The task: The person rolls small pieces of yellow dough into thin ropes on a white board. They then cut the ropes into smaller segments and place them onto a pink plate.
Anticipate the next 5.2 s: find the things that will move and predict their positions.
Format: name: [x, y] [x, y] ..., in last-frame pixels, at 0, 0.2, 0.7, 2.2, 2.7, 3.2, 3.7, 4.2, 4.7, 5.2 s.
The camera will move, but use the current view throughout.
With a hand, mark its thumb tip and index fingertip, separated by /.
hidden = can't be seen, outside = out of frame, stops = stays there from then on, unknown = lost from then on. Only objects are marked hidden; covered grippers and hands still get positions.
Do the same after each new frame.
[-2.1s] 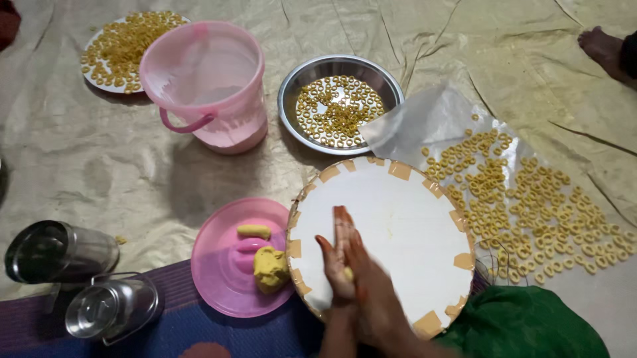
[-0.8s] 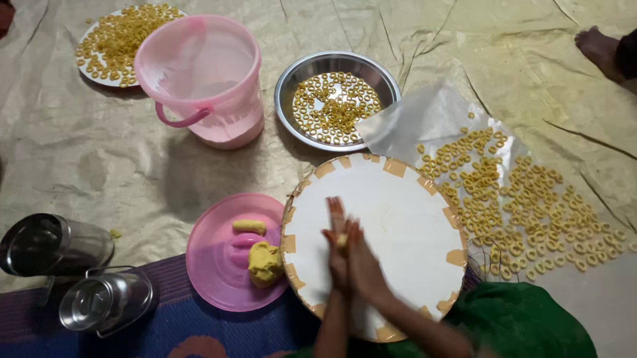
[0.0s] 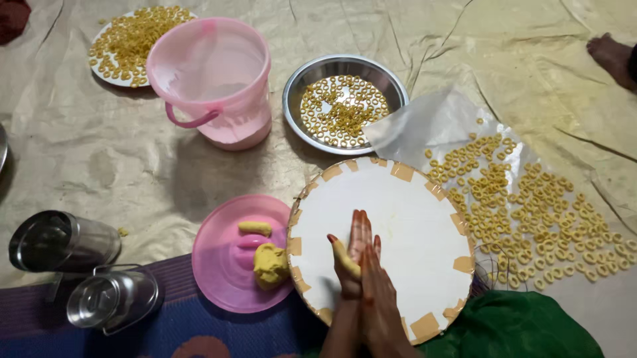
yellow dough rope: [348, 262] [366, 247] [356, 284] [353, 263] [381, 228] [376, 239] [369, 238] [350, 270] [349, 254] [371, 222]
left hand: [330, 235]/[359, 210] [347, 239]/[385, 221] [336, 239]/[366, 212] [324, 233]/[343, 206] [366, 241]/[379, 216] [357, 235]/[378, 212] [345, 232]/[363, 208] [318, 233]/[334, 206] [328, 235]/[344, 206] [357, 236]/[369, 217]
right hand: [370, 284]/[371, 244] [384, 227]/[385, 198] [380, 292]/[375, 254] [363, 269]/[358, 238] [377, 211]/[397, 169] [365, 233]/[382, 191] [369, 240]/[375, 210] [352, 292]/[361, 252] [352, 238]/[354, 205] [370, 204]/[379, 162]

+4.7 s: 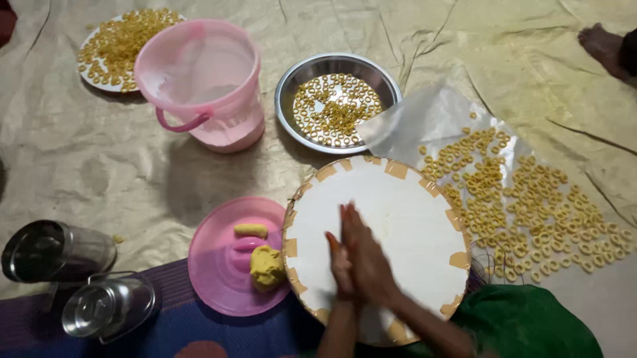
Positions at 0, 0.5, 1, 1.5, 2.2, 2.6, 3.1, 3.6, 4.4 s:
yellow dough rope: [350, 255] [371, 222] [358, 260] [349, 260] [349, 253] [361, 232] [331, 271] [364, 243] [347, 246]
left hand: [328, 236]/[344, 207] [358, 236]/[369, 217] [347, 233]/[356, 208] [328, 231]/[341, 204] [328, 233]/[350, 207] [346, 239]/[370, 215] [307, 232]/[317, 207] [345, 233]/[358, 205] [322, 234]/[336, 208]
right hand: [352, 239]/[353, 205] [370, 203]/[378, 161] [361, 269]/[364, 230] [360, 270]/[365, 239] [368, 253]/[372, 223] [366, 216]/[382, 186] [345, 292]/[341, 256] [366, 207]/[372, 179] [348, 249]/[350, 223]

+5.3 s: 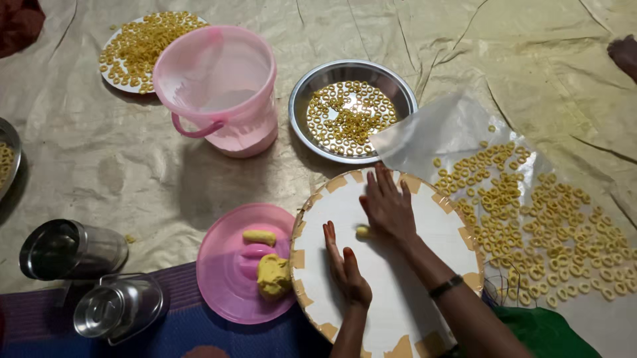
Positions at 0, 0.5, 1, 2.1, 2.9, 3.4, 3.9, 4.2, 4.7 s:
yellow dough rope: [374, 232] [391, 288] [382, 235] [406, 277] [403, 252] [395, 245] [401, 279] [397, 253] [398, 280]
left hand: [345, 249]/[325, 226] [333, 247]/[324, 226] [332, 248]/[321, 226] [324, 252]/[324, 230] [329, 241]/[322, 224] [330, 250]/[320, 222] [319, 249]/[314, 222] [312, 245]/[313, 218] [311, 243]/[314, 219]
right hand: [363, 200]/[371, 173] [392, 308]/[395, 269] [377, 213]/[383, 184] [400, 291]/[394, 257] [361, 252]/[360, 221] [352, 240]/[353, 209] [366, 309]/[360, 274] [355, 260]/[350, 231] [363, 303]/[366, 268]

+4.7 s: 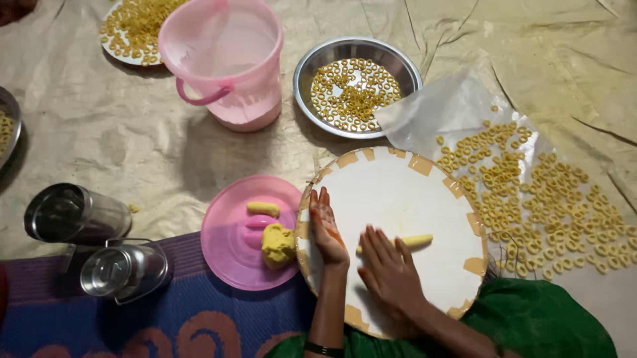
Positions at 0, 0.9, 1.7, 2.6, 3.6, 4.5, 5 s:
yellow dough rope: [395, 245] [395, 249] [392, 235] [396, 252] [395, 235] [393, 211] [394, 239]
right hand: [361, 268]/[365, 234] [376, 275]/[386, 237] [380, 249]/[388, 216] [393, 284]/[400, 243] [400, 257]/[406, 220] [362, 200]/[373, 174] [359, 271]/[367, 233]

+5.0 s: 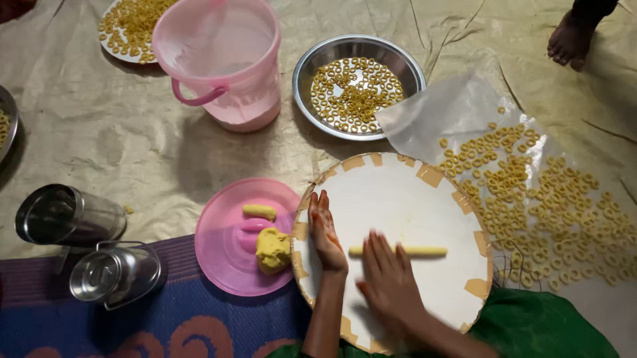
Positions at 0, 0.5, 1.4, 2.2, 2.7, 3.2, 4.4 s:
yellow dough rope: [398, 252] [400, 256] [394, 270] [389, 255] [386, 251] [381, 222] [396, 265]
left hand: [314, 216]/[314, 193] [308, 210]/[320, 194] [303, 208]/[311, 194] [303, 207]/[312, 190] [305, 207]/[314, 190] stops
right hand: [360, 283]/[369, 244] [353, 290]/[354, 252] [345, 304]/[352, 263] [339, 273]/[339, 237] [363, 250]/[373, 214] [358, 197]/[368, 168] [403, 278]/[405, 241]

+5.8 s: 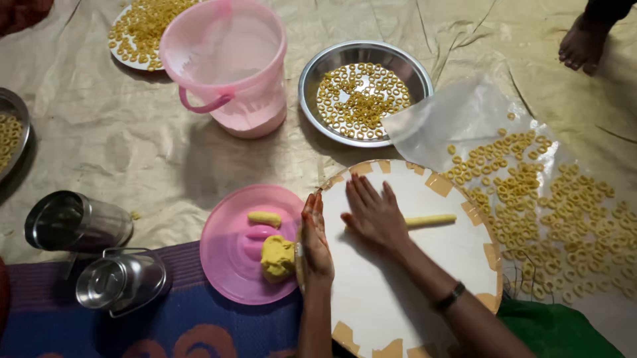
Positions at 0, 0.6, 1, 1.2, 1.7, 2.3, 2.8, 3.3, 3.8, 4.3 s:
yellow dough rope: [402, 223] [402, 216] [410, 259] [404, 241] [410, 264] [401, 234] [398, 239] [402, 248] [366, 237] [254, 238]
short yellow dough segment: hidden hidden hidden hidden hidden hidden hidden hidden [435, 205] [310, 182]
left hand: [304, 214]/[313, 195] [302, 215]/[313, 195] [301, 213]/[314, 195] [301, 213]/[313, 193] [305, 211]/[318, 193] [331, 207]/[330, 193] [404, 241]/[404, 228] [405, 250]/[400, 247] [366, 215]/[376, 217] [214, 243]/[227, 223]
right hand: [348, 212]/[352, 184] [343, 192]/[356, 164] [354, 293]/[350, 255] [342, 248]/[343, 216] [344, 299]/[346, 261] [401, 232]/[397, 210] [409, 249]/[408, 232] [411, 256]/[409, 241] [454, 187]/[447, 174] [312, 177]/[318, 167]

